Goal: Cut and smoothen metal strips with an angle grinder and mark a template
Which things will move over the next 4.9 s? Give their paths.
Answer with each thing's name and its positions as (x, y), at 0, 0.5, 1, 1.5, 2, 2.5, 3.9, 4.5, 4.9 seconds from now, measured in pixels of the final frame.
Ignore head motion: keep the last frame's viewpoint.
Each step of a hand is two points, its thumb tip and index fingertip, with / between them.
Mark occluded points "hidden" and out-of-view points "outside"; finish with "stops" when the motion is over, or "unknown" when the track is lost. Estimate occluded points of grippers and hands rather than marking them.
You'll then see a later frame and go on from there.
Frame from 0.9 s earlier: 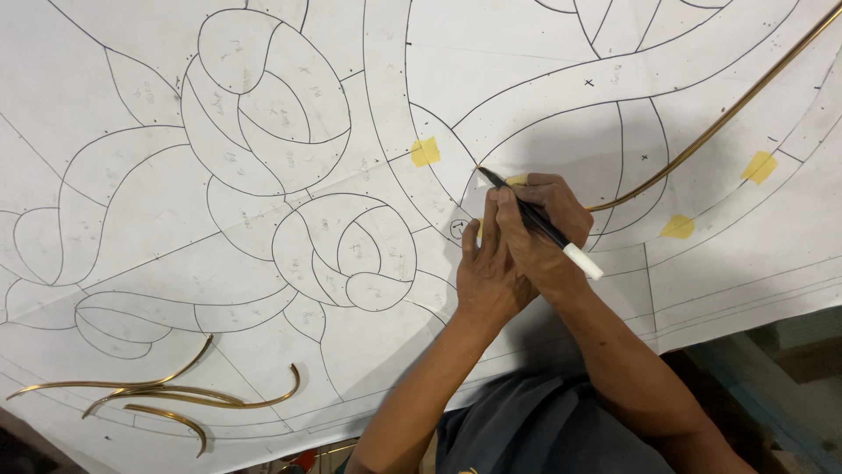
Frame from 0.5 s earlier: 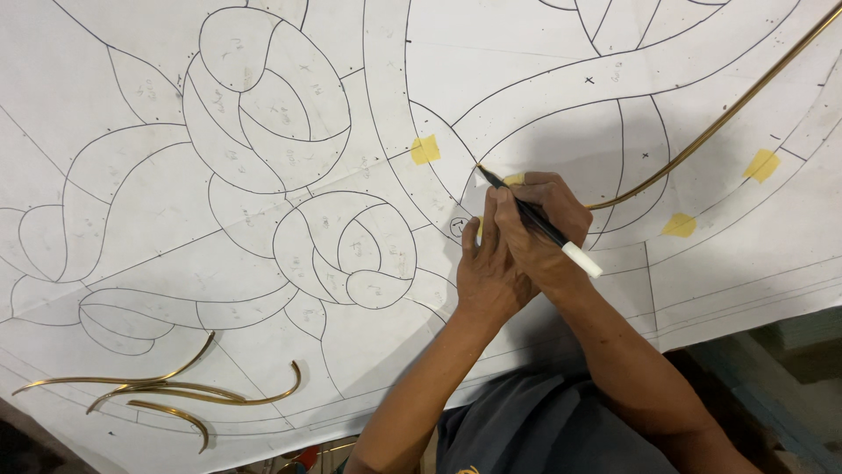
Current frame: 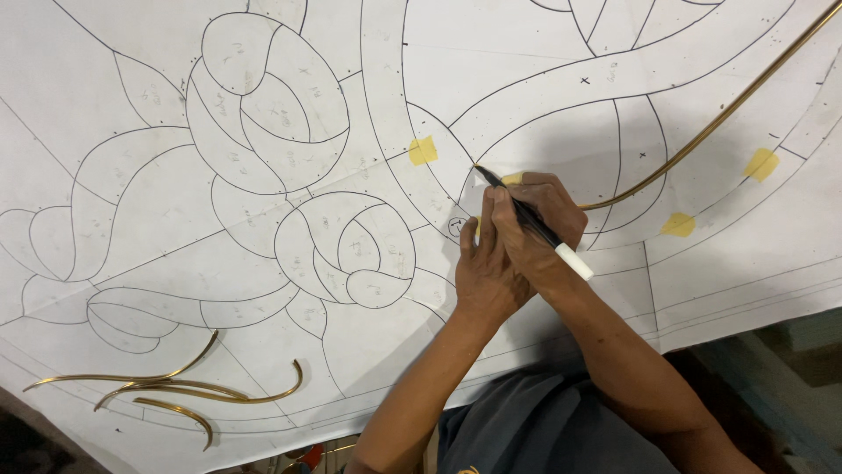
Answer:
black marker pen with white cap: (534, 222) (560, 221) (742, 238) (707, 234) (705, 233) (705, 232) (709, 232) (711, 234) (719, 234)
left hand: (547, 262)/(523, 208) (553, 248)/(530, 203) (571, 252)/(568, 202) stops
right hand: (496, 187)/(507, 201) (529, 188)/(536, 194) (671, 201)/(686, 203) (639, 206)/(650, 211) (634, 208)/(648, 213) (637, 209)/(650, 214) (641, 209)/(650, 215) (643, 211)/(650, 218) (651, 206)/(662, 222)

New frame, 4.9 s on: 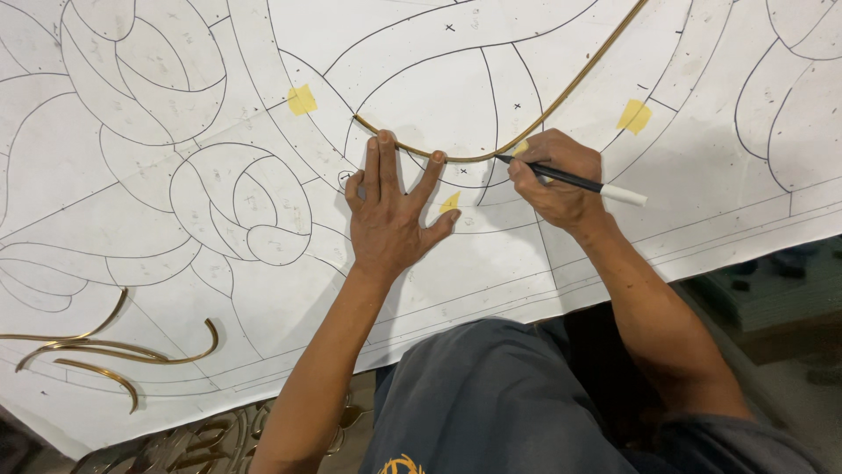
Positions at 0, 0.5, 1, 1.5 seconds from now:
black marker pen with white cap: (571, 179) (568, 183) (612, 168) outside
right hand: (509, 153)/(522, 170) (509, 160)/(518, 168) (560, 133)/(560, 137) outside

